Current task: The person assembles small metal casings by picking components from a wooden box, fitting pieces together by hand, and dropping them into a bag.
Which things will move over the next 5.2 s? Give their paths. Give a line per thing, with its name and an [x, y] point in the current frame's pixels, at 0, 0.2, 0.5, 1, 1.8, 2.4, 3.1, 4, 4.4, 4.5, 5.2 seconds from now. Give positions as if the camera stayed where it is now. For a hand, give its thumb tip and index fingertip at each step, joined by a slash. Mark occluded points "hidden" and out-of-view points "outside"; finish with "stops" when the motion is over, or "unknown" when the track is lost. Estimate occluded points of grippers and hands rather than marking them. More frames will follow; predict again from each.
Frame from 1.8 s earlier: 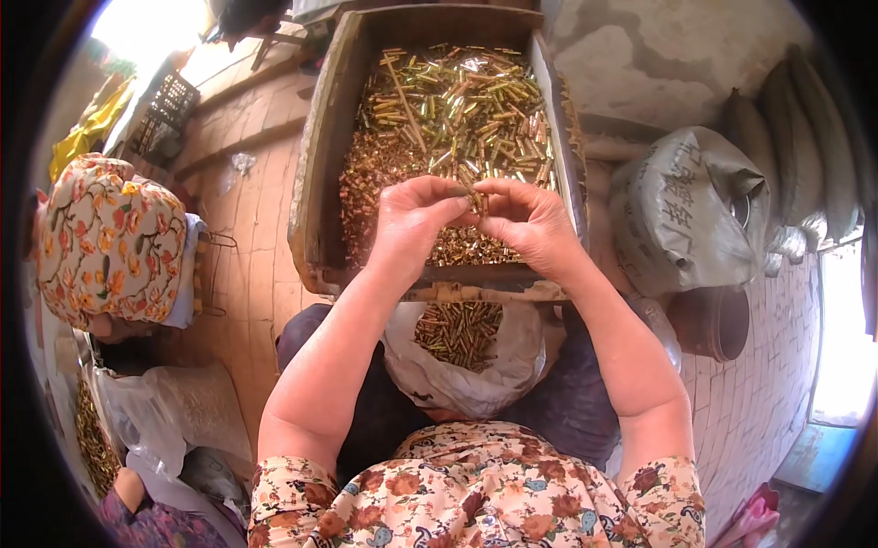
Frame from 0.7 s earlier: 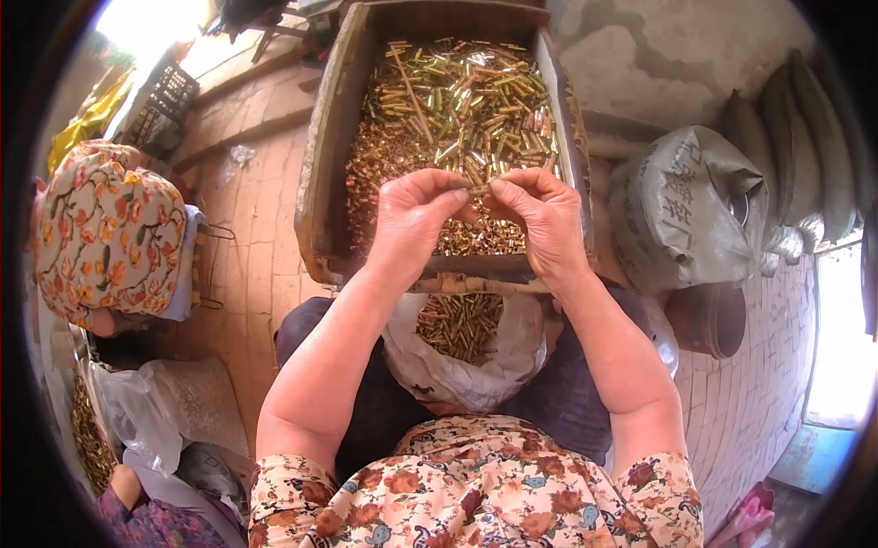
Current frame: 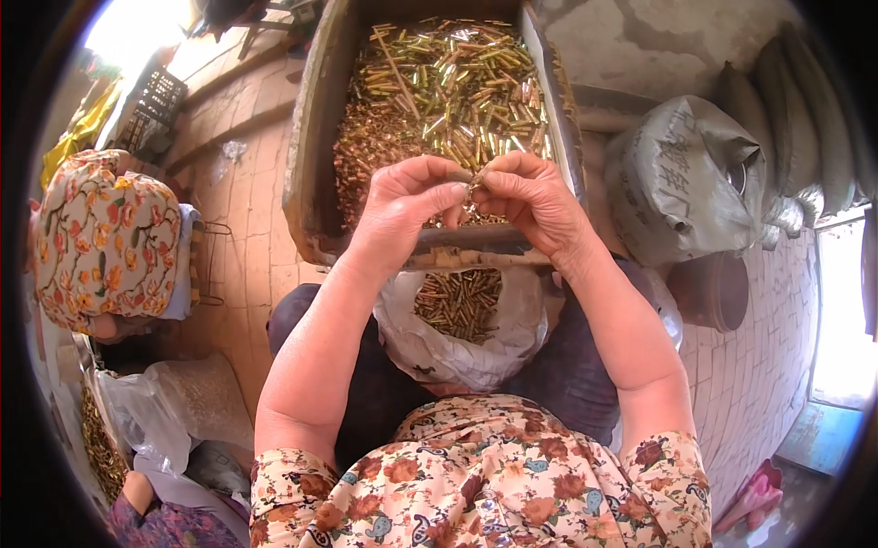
brass tube casing: [475, 185] [482, 209] hidden hidden hidden hidden hidden hidden hidden hidden hidden
brass tube casing: hidden hidden hidden hidden [498, 177] [477, 164] [482, 164] [481, 164] [482, 162] [482, 162] [474, 165]
left hand: [460, 188]/[466, 178] [467, 206]/[470, 200] [448, 186]/[450, 181] [457, 180]/[469, 176] [461, 165]/[465, 157] stops
right hand: [495, 173]/[490, 170] [497, 194]/[495, 189] [492, 234]/[489, 229] [497, 172]/[483, 171] [510, 171]/[508, 157] [500, 164]/[502, 158] [502, 156]/[503, 149] [501, 157]/[504, 155] [504, 156]/[506, 154] [504, 156]/[506, 154] [496, 160]/[500, 157]

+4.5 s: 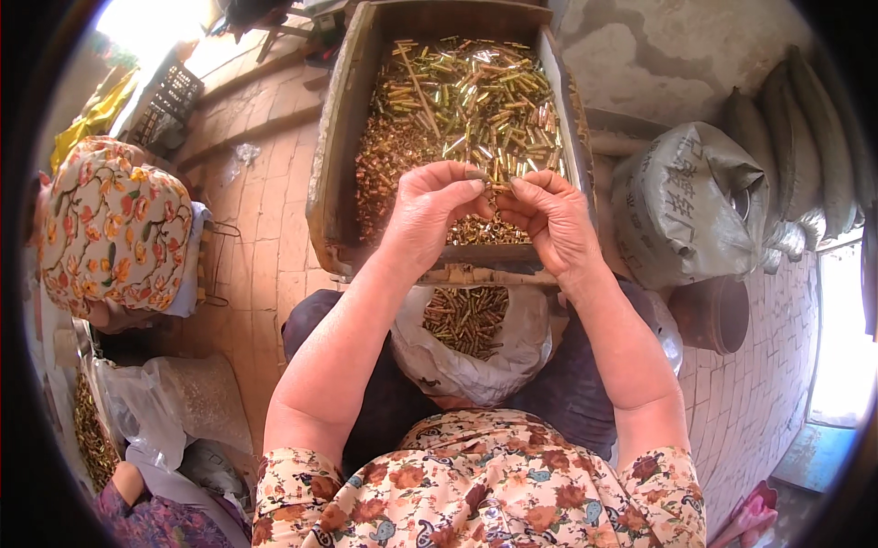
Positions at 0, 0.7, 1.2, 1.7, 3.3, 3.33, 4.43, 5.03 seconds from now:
brass tube casing: [501, 185] [492, 188] [490, 197] [493, 206] hidden hidden hidden hidden
left hand: [477, 181]/[483, 177] [476, 188]/[482, 182] [474, 196]/[478, 191] [473, 206]/[483, 195] [457, 201]/[467, 197] [457, 201]/[465, 198] [474, 201]/[477, 201] [476, 185]/[484, 179]
right hand: [521, 180]/[523, 179] [514, 184]/[518, 182] [510, 195]/[514, 192] [515, 200]/[516, 197] [484, 179]/[478, 165] [484, 180]/[476, 166] [516, 209]/[504, 200] [513, 203]/[508, 200]

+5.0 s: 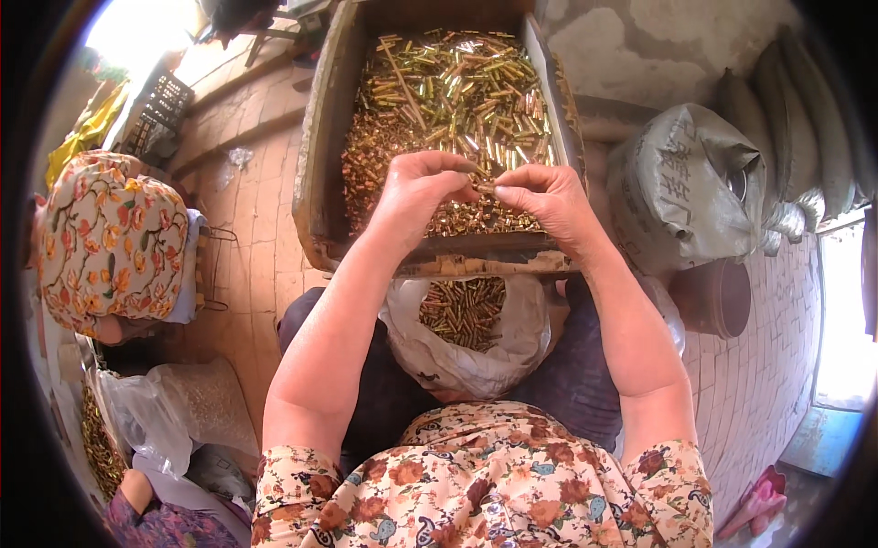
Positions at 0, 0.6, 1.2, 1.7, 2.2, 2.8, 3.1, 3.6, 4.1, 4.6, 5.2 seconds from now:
brass tube casing: [486, 186] [479, 174] [476, 179] [476, 181] [477, 182] [478, 184] [478, 184] [471, 183] [470, 181] stops
left hand: [463, 175]/[471, 169] [460, 172]/[465, 165] [457, 176]/[461, 172] [458, 178]/[462, 173] [458, 178]/[463, 176] [460, 187]/[464, 182] [460, 191]/[463, 186] [460, 189]/[460, 189] [459, 188]/[457, 185] [443, 180]/[448, 173] [446, 182]/[451, 175]
right hand: [501, 191]/[497, 188] [498, 178]/[493, 178] [492, 182]/[490, 177] [495, 184]/[490, 181] [497, 175]/[494, 175] [496, 172]/[492, 178] [496, 170]/[493, 177] [487, 178]/[483, 181] [482, 182]/[478, 177] stops

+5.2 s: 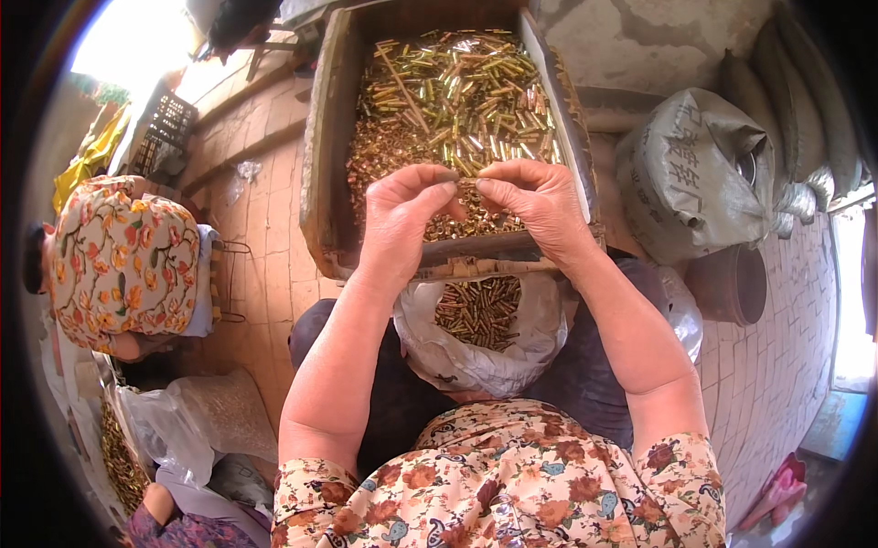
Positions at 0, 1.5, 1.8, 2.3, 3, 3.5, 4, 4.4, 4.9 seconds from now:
brass tube casing: [468, 181] [467, 198] [462, 198] [471, 203] [498, 264] hidden hidden hidden hidden
left hand: [450, 184]/[455, 177] [456, 200]/[465, 198] [451, 199]/[461, 193] [461, 212]/[468, 202] [482, 270]/[484, 261] [464, 200]/[463, 191] [466, 200]/[470, 199] [473, 190]/[476, 186] [481, 190]/[483, 192]
right hand: [485, 184]/[481, 178] [474, 205]/[473, 198] [475, 202]/[475, 196] [478, 211]/[476, 205] [515, 270]/[503, 258] [489, 173]/[480, 161] [496, 180]/[485, 163] [512, 178]/[509, 160] [528, 169]/[530, 167]

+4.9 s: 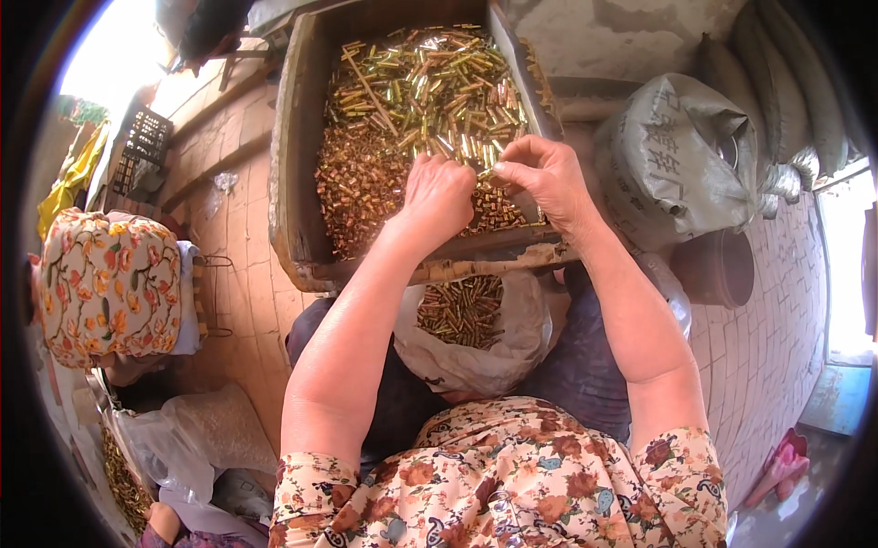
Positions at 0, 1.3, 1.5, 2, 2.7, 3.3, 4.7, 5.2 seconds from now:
brass tube casing: [486, 174] [452, 185] [453, 185] [450, 186] [456, 234] [465, 258] hidden hidden
left hand: [455, 190]/[456, 192] [434, 189]/[441, 178] [431, 188]/[437, 178] [430, 190]/[433, 180] [440, 242]/[439, 229] [446, 261]/[452, 250] [438, 198]/[443, 196] [446, 191]/[448, 185]
right hand: [500, 166]/[503, 164] [471, 184]/[477, 179] [472, 184]/[478, 178] [471, 182]/[473, 177] [474, 222]/[469, 214] [482, 246]/[479, 238] [481, 174]/[474, 163] [487, 188]/[480, 178]

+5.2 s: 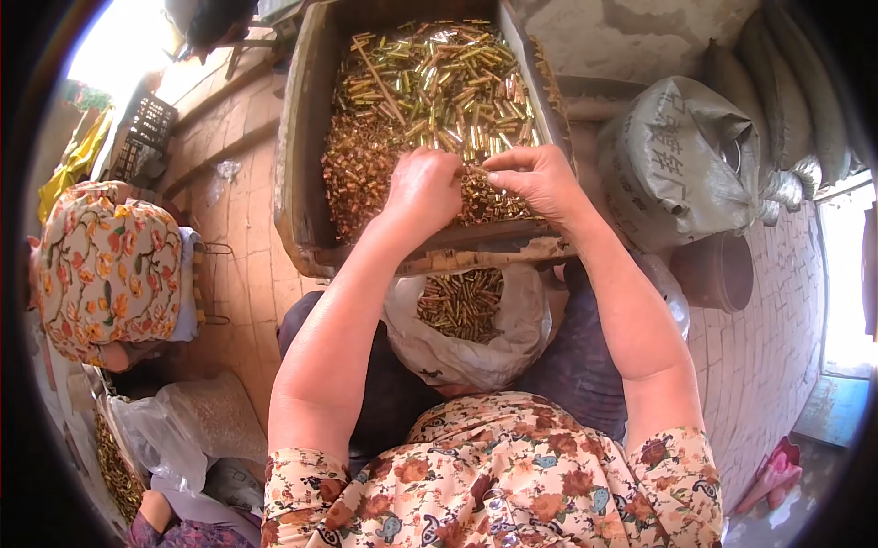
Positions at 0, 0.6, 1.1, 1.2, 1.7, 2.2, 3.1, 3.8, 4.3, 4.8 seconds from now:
brass tube casing: [477, 170] [464, 175] [459, 170] [459, 171] [459, 177] [455, 180] [455, 190] [475, 250] hidden hidden
left hand: [451, 182]/[454, 176] [443, 173]/[447, 167] [439, 172]/[441, 168] [439, 174]/[441, 171] [437, 182]/[444, 173] [431, 185]/[441, 179] [433, 187]/[442, 183] [461, 254]/[467, 246] [465, 269]/[470, 264] [494, 290]/[514, 278]
right hand: [492, 180]/[486, 170] [482, 179]/[476, 175] [479, 167]/[474, 164] [478, 168]/[473, 165] [479, 174]/[474, 170] [476, 178]/[471, 172] [477, 181]/[472, 175] [491, 245]/[485, 236] [469, 184]/[464, 176] [454, 163]/[446, 150]

